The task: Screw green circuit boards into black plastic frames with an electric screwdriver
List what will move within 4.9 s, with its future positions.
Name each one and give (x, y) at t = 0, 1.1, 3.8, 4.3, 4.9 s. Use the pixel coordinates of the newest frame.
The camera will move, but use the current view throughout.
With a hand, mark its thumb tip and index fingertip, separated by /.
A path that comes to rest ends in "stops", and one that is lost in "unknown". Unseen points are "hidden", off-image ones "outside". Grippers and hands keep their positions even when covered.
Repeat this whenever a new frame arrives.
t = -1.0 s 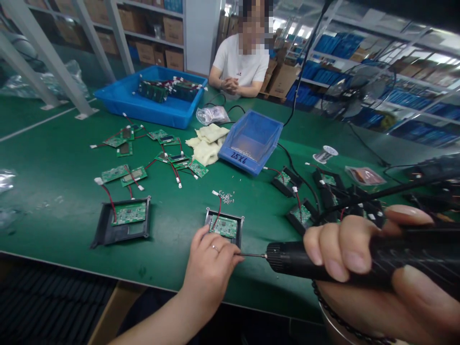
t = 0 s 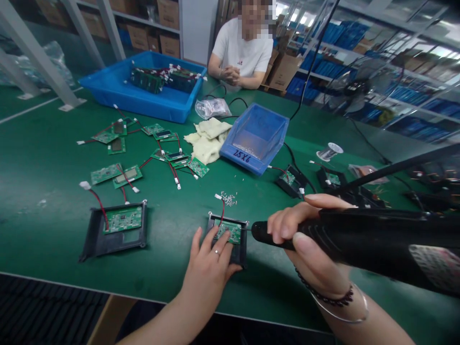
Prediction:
black electric screwdriver: (367, 241) (451, 264) hidden hidden outside
black plastic frame with green circuit board: (226, 241) (318, 254) stops
left hand: (239, 260)/(234, 246) (225, 269)/(235, 254) unknown
right hand: (293, 234)/(314, 201) (341, 255)/(344, 217) unknown

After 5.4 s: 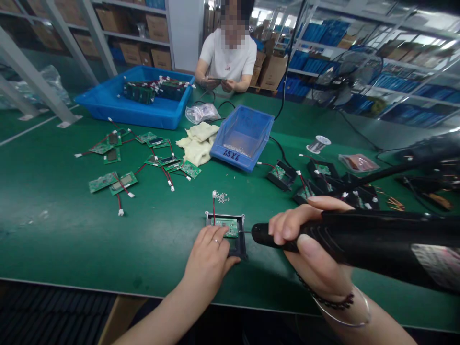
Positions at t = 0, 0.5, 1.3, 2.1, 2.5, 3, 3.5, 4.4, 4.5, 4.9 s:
black electric screwdriver: (363, 241) (319, 214) (260, 182) (258, 232) (258, 232) (259, 232) (374, 236) (333, 195) (334, 195) (348, 197)
left hand: (236, 253)/(231, 248) (236, 251)/(232, 250) (231, 248)/(234, 246) (226, 228)/(228, 226) (226, 228)/(230, 222) (223, 229)/(228, 226) (224, 230)/(229, 225) (227, 226)/(230, 220) (228, 226)/(230, 221) (227, 227)/(230, 226)
right hand: (298, 238)/(316, 201) (257, 217)/(269, 195) (215, 215)/(223, 209) (243, 228)/(245, 215) (243, 229)/(242, 217) (244, 227)/(245, 215) (394, 219)/(408, 189) (297, 198)/(303, 182) (296, 197)/(302, 181) (305, 200)/(314, 184)

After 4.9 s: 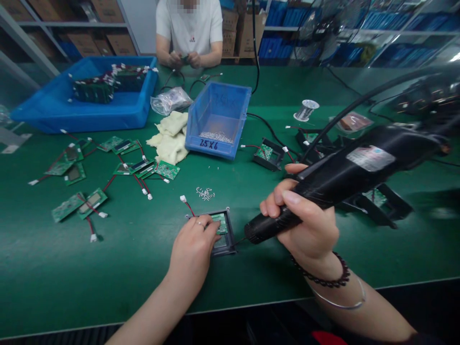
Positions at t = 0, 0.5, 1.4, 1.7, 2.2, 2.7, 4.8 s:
black electric screwdriver: (334, 182) (343, 205) (307, 239) (310, 230) (322, 204) (326, 200) hidden
black plastic frame with green circuit board: (214, 234) (213, 236) (211, 237) (213, 237) (211, 230) (213, 247) (213, 247)
left hand: (214, 229)/(218, 226) (214, 237)/(219, 229) (216, 231)/(218, 234) (211, 234)/(218, 232) (210, 226)/(214, 225) (180, 237)/(185, 227) (228, 291)/(224, 285)
right hand: (284, 194)/(293, 170) (244, 210)/(263, 176) (221, 227)/(226, 202) (231, 231)/(239, 194) (292, 199)/(295, 176) (286, 203)/(294, 179) unknown

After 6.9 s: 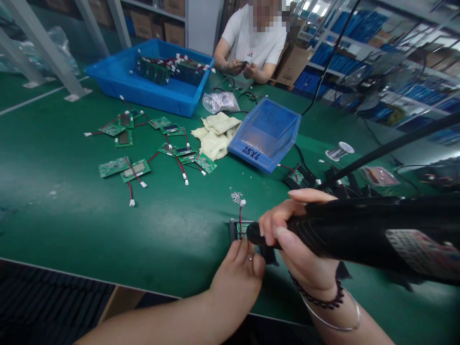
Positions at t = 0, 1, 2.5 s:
black electric screwdriver: (359, 233) (454, 237) (420, 251)
left hand: (257, 263)/(256, 256) (244, 243)/(246, 249) (255, 257)/(253, 259)
right hand: (269, 226)/(291, 199) (354, 207)/(404, 186) (316, 222)/(354, 221)

